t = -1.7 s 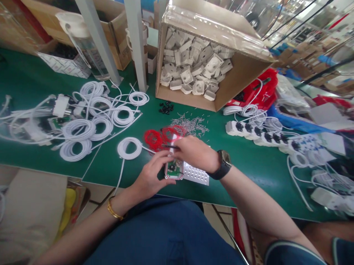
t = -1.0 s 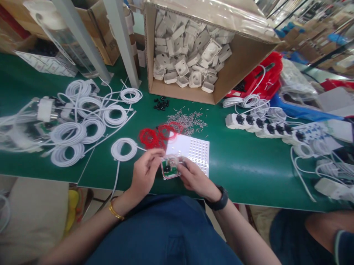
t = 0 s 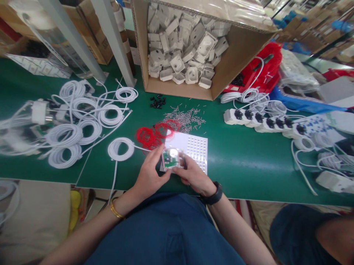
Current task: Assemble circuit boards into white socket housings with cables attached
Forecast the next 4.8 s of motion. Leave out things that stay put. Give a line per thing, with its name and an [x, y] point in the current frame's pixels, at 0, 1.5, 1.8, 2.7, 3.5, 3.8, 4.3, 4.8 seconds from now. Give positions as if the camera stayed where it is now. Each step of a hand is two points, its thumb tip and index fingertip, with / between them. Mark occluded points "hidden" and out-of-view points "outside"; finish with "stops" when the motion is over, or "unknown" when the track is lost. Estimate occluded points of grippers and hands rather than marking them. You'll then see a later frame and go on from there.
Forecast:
white socket housing with circuit board: [172, 159] [171, 161] [168, 161] [168, 163] [171, 179] [172, 179] [172, 177] [173, 160]
black tweezers: hidden [189, 121] [182, 161] [176, 156] [207, 174] [209, 175] [210, 175] [211, 168]
left hand: [167, 168]/[164, 146] [176, 172]/[171, 152] [174, 168]/[168, 151] [175, 169]/[171, 153] [169, 193]/[179, 170] [170, 192]/[179, 167] [170, 190]/[177, 165] [175, 169]/[170, 149]
right hand: [171, 167]/[171, 157] [178, 124]/[177, 125] [178, 162]/[174, 160] [173, 161]/[174, 158] [196, 168]/[196, 171] [197, 168]/[196, 171] [197, 168]/[198, 171] [206, 166]/[205, 167]

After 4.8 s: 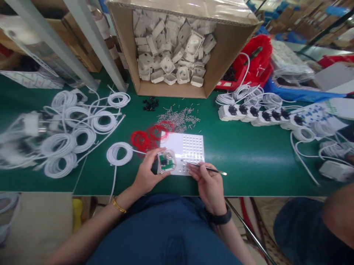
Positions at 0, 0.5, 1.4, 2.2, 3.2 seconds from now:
black tweezers: [205, 167] [192, 162] [193, 162] [194, 164] [196, 167]
right hand: [199, 165]/[199, 166] [186, 160]/[184, 161] [185, 160]/[185, 161] [184, 163]/[184, 163] [184, 166]/[184, 165]

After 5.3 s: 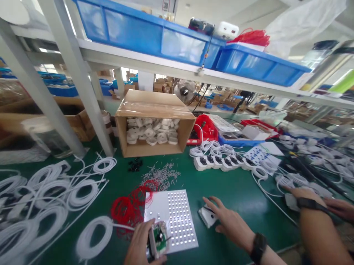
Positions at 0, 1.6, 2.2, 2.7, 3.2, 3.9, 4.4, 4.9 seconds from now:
white socket housing with circuit board: [158, 240] [151, 231] [150, 230] [152, 218] [151, 223] [149, 224] [150, 227] [150, 222]
black tweezers: [209, 208] hidden hidden [153, 210] hidden hidden [170, 170] [168, 217]
white socket cover: [208, 216] hidden [149, 236] [150, 227] [148, 233] [149, 234] stops
left hand: [156, 254]/[155, 224] [158, 246]/[152, 214] [146, 216]/[151, 217] [137, 241]/[142, 220] unknown

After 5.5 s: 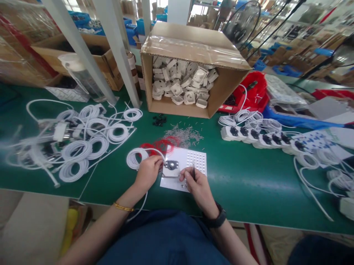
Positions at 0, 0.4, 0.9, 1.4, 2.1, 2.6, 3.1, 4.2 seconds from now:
white socket housing with circuit board: [171, 168] [172, 168] [173, 166] [172, 167] [171, 173] [170, 175] [168, 178] [168, 178]
black tweezers: [194, 172] [185, 163] [185, 156] [182, 161] [180, 172] [178, 180] [205, 146] [193, 182]
white socket cover: [171, 174] [171, 173] [173, 171] [172, 172] [171, 178] [168, 181] [167, 184] [167, 184]
left hand: [161, 161]/[164, 162] [163, 160]/[165, 162] [163, 165]/[167, 162] [164, 163]/[167, 162] [159, 134]/[161, 136] [167, 132]/[166, 133] [160, 133]/[161, 129] [161, 191]/[162, 192]
right hand: [186, 172]/[183, 174] [184, 165]/[185, 171] [181, 158]/[180, 161] [182, 161]/[176, 160] [190, 175]/[177, 165] [185, 178]/[174, 171] [204, 148]/[203, 149] [183, 184]/[185, 182]

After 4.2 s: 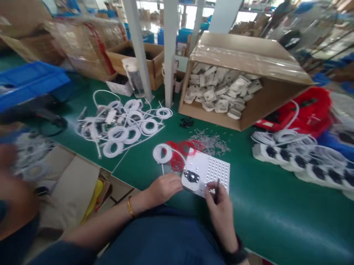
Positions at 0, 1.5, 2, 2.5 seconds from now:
white socket housing with circuit board: [191, 180] [196, 177] [197, 183] [278, 163]
black tweezers: [217, 191] [209, 190] [201, 191] hidden
white socket cover: [190, 185] [195, 182] [197, 189] [271, 165]
coiled white cable: [163, 153] [164, 153] [207, 144] [327, 117]
left hand: [182, 189]/[183, 190] [169, 163]/[164, 153] unknown
right hand: [206, 190]/[207, 189] [198, 193]/[211, 175] [191, 195]/[200, 176] [260, 167]/[285, 158]

